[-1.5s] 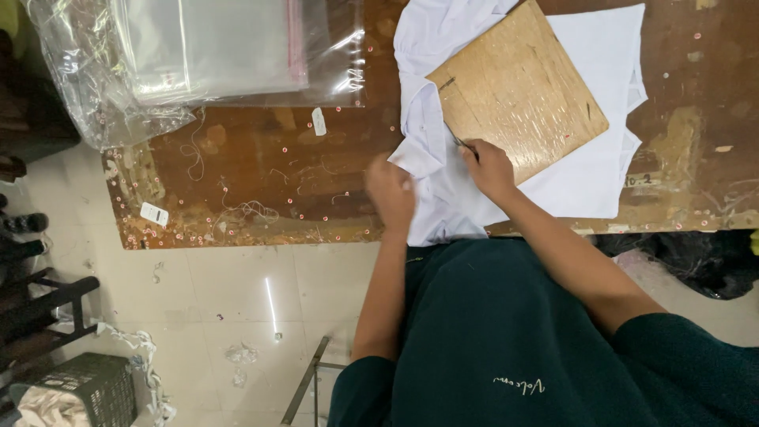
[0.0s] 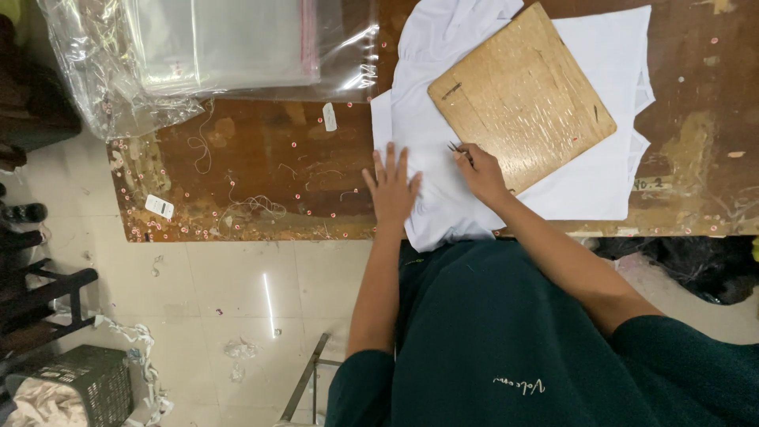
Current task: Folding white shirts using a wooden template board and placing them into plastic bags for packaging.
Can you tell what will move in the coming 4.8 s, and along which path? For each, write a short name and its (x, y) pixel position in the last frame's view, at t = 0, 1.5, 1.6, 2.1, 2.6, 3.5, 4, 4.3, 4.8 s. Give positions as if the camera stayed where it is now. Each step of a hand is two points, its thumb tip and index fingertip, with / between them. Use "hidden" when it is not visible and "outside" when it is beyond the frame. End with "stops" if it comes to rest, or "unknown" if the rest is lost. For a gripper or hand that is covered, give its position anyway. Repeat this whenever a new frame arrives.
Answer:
white collared shirt: (540, 160) (562, 112) (562, 112) (562, 112) (562, 112) (562, 112) (548, 125) (560, 120) (588, 105)
wooden template board: (522, 98) (524, 97) (534, 98) (452, 140) (431, 128) (431, 113) stops
red thread snips: (460, 151) (329, 164) (332, 158) (329, 164) stops
left hand: (419, 173)/(405, 148) (342, 174)/(334, 171) (364, 159)/(362, 156) (394, 158)/(387, 149) (376, 154)/(364, 144) (374, 174)/(367, 177) (446, 248)/(433, 235) (448, 230)/(439, 226) (452, 144)/(449, 136)
right hand: (459, 151)/(459, 150) (572, 146)/(574, 151) (586, 139)/(592, 134) (525, 128)/(523, 121) (495, 154)/(503, 129) (532, 177)/(541, 155) (610, 194)/(622, 213) (620, 202)/(632, 197) (623, 158)/(648, 149)

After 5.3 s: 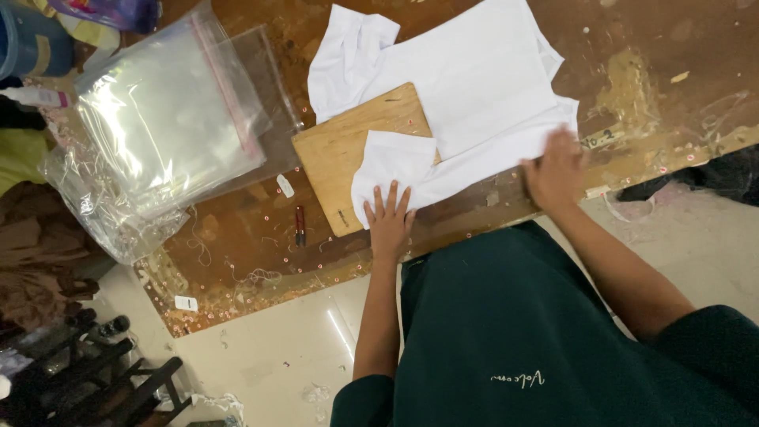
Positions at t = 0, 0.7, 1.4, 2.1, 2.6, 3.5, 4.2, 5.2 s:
white collared shirt: (457, 107) (427, 79) (434, 120) (428, 137) (419, 136) (447, 130) (454, 135) (445, 137)
left hand: (413, 210)/(408, 187) (329, 95)/(313, 84) (337, 156)/(342, 151) (351, 164)/(351, 158) (395, 190)/(382, 168) (523, 172)/(518, 145) (562, 170)/(561, 139) (562, 165)/(563, 134)
right hand: (517, 162)/(544, 131) (482, 25)/(489, 6) (519, 68)/(516, 65) (392, 114)/(388, 100) (396, 167)/(387, 146) (528, 114)/(526, 99) (537, 64)/(535, 57) (530, 48)/(534, 40)

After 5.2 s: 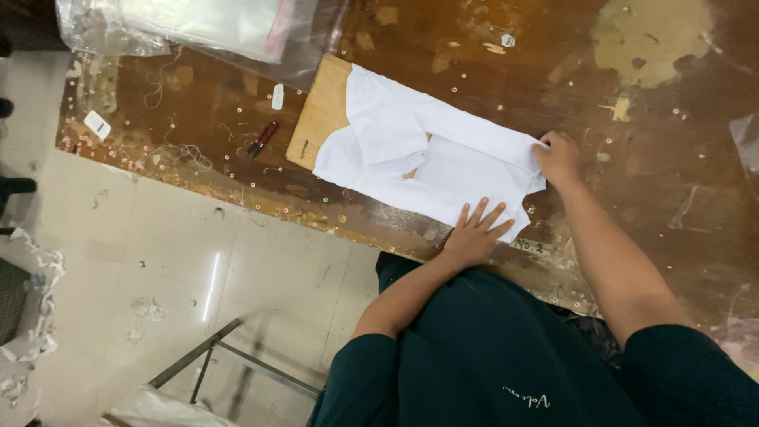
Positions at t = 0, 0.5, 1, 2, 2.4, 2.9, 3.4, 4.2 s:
white collared shirt: (433, 160) (386, 133) (357, 141) (388, 115) (399, 129) (407, 135) (412, 130) (432, 134)
wooden template board: (321, 114) (321, 114) (321, 114) (408, 198) (417, 206) (417, 206) (417, 206) (565, 254)
left hand: (496, 245)/(513, 221) (404, 182)/(416, 177) (308, 173)/(313, 173) (334, 168)/(340, 158) (339, 171)/(340, 160) (356, 170)/(349, 162) (360, 171)/(349, 162) (388, 172)/(388, 185)
right hand: (535, 148)/(541, 146) (459, 92)/(454, 90) (357, 88)/(355, 81) (446, 120)/(450, 120) (458, 158)/(464, 149) (461, 148)/(471, 147) (465, 211)/(458, 216) (583, 314)/(578, 311)

